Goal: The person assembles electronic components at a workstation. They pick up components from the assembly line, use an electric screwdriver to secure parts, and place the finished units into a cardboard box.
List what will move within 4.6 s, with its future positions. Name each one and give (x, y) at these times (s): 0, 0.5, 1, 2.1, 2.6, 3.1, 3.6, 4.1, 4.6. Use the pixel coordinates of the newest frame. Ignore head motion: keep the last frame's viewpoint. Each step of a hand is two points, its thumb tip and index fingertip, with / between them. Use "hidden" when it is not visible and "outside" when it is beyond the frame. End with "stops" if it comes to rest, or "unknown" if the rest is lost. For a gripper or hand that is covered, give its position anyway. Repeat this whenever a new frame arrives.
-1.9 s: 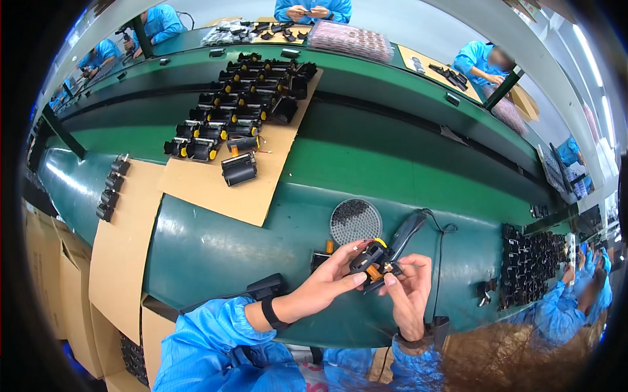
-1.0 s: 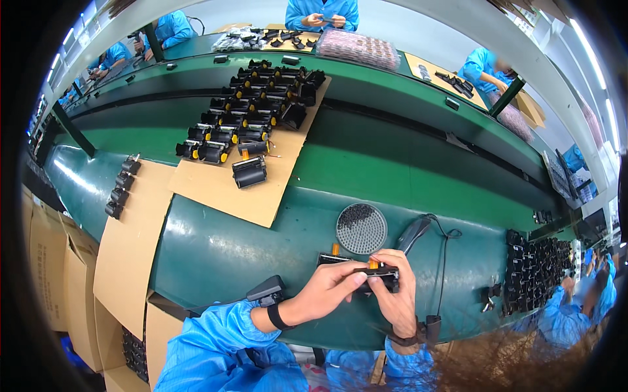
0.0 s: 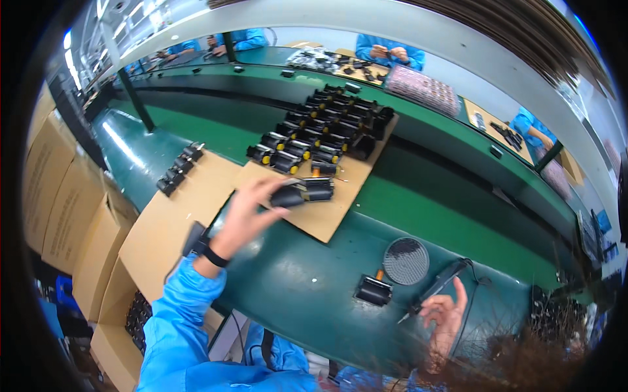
black printer assembly with yellow gear: (287, 195) (271, 184) stops
black plastic printer housing: (504, 337) (504, 337) (486, 323) (410, 320) (409, 305) (411, 288) (403, 274) (395, 288) (399, 271)
print head with orange ribbon cable: (500, 348) (500, 348) (500, 348) (494, 337) (477, 301) (456, 286) (409, 299) (418, 294) (411, 293)
left hand: (284, 212)/(283, 177) (287, 207)/(292, 181) (423, 337)/(441, 314) (406, 327)/(422, 308) (398, 288)/(414, 296) (396, 291)/(406, 275) (394, 291)/(399, 245) (388, 278)/(403, 267) (384, 271)/(400, 254)
right hand: (461, 304)/(455, 276) (507, 348)/(521, 342) (470, 331)/(498, 308) (495, 331)/(497, 331) (487, 300)/(487, 293) (454, 294)/(464, 277) (397, 312)/(420, 277) (413, 301)/(431, 274) (407, 295)/(425, 282)

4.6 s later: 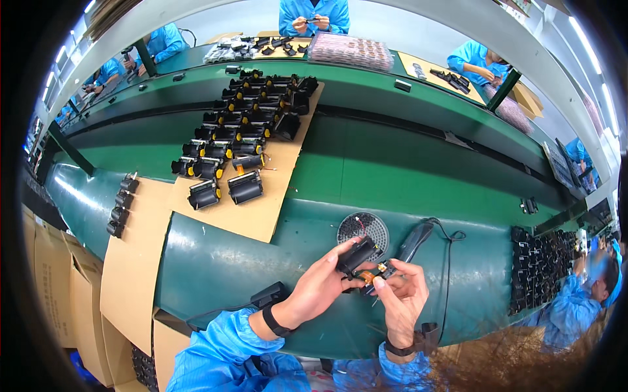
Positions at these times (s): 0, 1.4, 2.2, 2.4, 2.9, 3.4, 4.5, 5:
black plastic printer housing: (358, 256) (356, 280) (375, 289) (365, 293) (334, 317) (290, 259) (230, 205) (233, 203)
print head with orange ribbon cable: (379, 276) (366, 277) (383, 285) (372, 288) (339, 308) (290, 246) (235, 194) (235, 192)
black corded electric screwdriver: (413, 243) (413, 243) (413, 243) (413, 243) (413, 243) (413, 243) (455, 259) (467, 254)
left hand: (342, 259)/(357, 234) (346, 275)/(359, 272) (368, 297)/(373, 272) (356, 309)/(362, 278) (317, 327)/(334, 300) (287, 276)/(284, 239) (228, 220)/(227, 183) (318, 291)/(327, 248)
right hand: (375, 278)/(393, 259) (358, 285)/(370, 255) (384, 290)/(397, 250) (381, 293)/(390, 256) (349, 309)/(350, 285) (406, 262)/(421, 275) (476, 253)/(470, 232) (486, 257)/(469, 231)

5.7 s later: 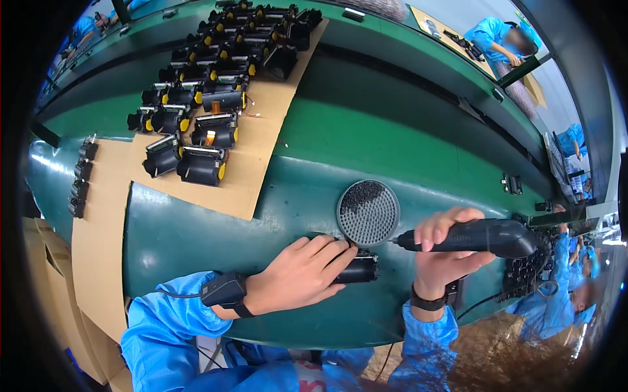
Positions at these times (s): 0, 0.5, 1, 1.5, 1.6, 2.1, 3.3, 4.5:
black corded electric screwdriver: (469, 238) (449, 237) (455, 249) (434, 271) (433, 271) (423, 274) (446, 241) hidden
right hand: (501, 268)/(458, 216) (488, 272)/(442, 221) (499, 287)/(459, 233) (484, 310)/(440, 256) (482, 310)/(439, 256) (465, 319)/(422, 260) (492, 268)/(448, 221) unknown

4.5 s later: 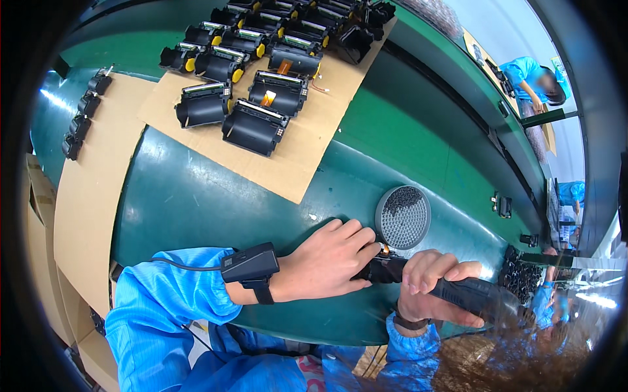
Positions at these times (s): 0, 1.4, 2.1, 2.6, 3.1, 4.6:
black printer assembly with orange ribbon: (381, 268) (376, 266) (382, 269) (295, 265) (64, 175) (60, 182)
black corded electric screwdriver: hidden (465, 295) (503, 276) hidden hidden (494, 271)
left hand: (363, 281)/(375, 246) (363, 281)/(375, 245) (361, 282)/(382, 251) (279, 281)/(306, 269) (66, 184)/(49, 162) (476, 203)/(484, 182)

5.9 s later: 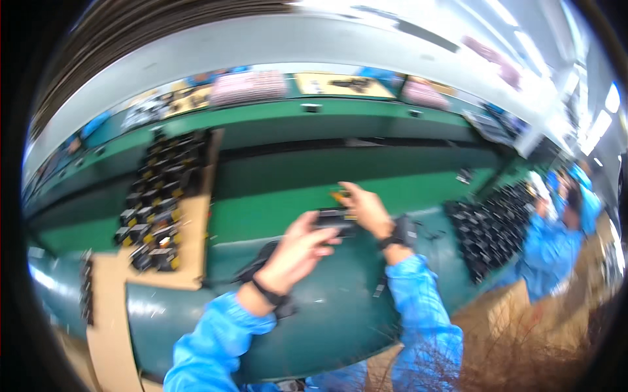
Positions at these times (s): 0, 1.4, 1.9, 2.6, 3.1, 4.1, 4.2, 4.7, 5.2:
black corded electric screwdriver: (387, 274) (387, 274) (387, 274) (387, 274) (387, 274) (396, 254) (397, 255) (403, 254) (356, 247)
black plastic printer housing: (334, 221) (288, 281) (273, 281) (284, 290) (289, 289) (285, 305) (283, 306) (282, 307) (288, 308)
print head with orange ribbon cable: (342, 198) (304, 286) (275, 281) (275, 295) (281, 290) (287, 295) stops
left hand: (332, 228)/(329, 214) (281, 290)/(276, 269) (284, 304)/(268, 273) (257, 300)/(260, 287) (268, 300)/(276, 285) (285, 324)/(283, 295) stops
right hand: (342, 198)/(342, 182) (305, 283)/(311, 267) (284, 285)/(288, 270) (280, 298)/(282, 272) (285, 294)/(288, 256) (385, 263)/(400, 254) (389, 266)/(410, 258) (399, 256)/(422, 238) (397, 240)/(369, 215)

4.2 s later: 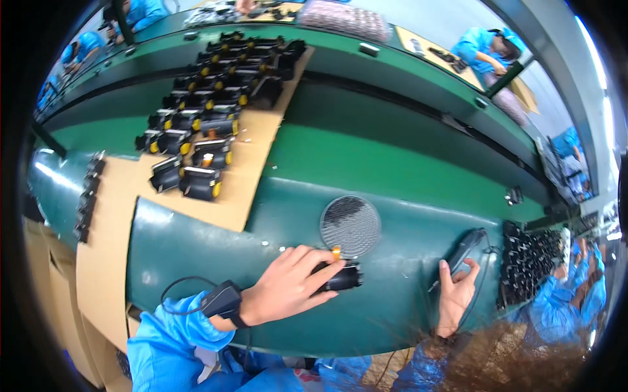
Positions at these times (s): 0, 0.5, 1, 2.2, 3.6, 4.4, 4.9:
black corded electric screwdriver: (459, 254) (459, 253) (463, 244) (442, 272) (419, 279) (419, 241) (417, 242)
right hand: (444, 262)/(464, 260) (454, 253)/(476, 244) (497, 250)/(477, 212) (488, 301)/(443, 254) (445, 318)/(397, 268) (465, 271)/(418, 221) (459, 274)/(412, 224)

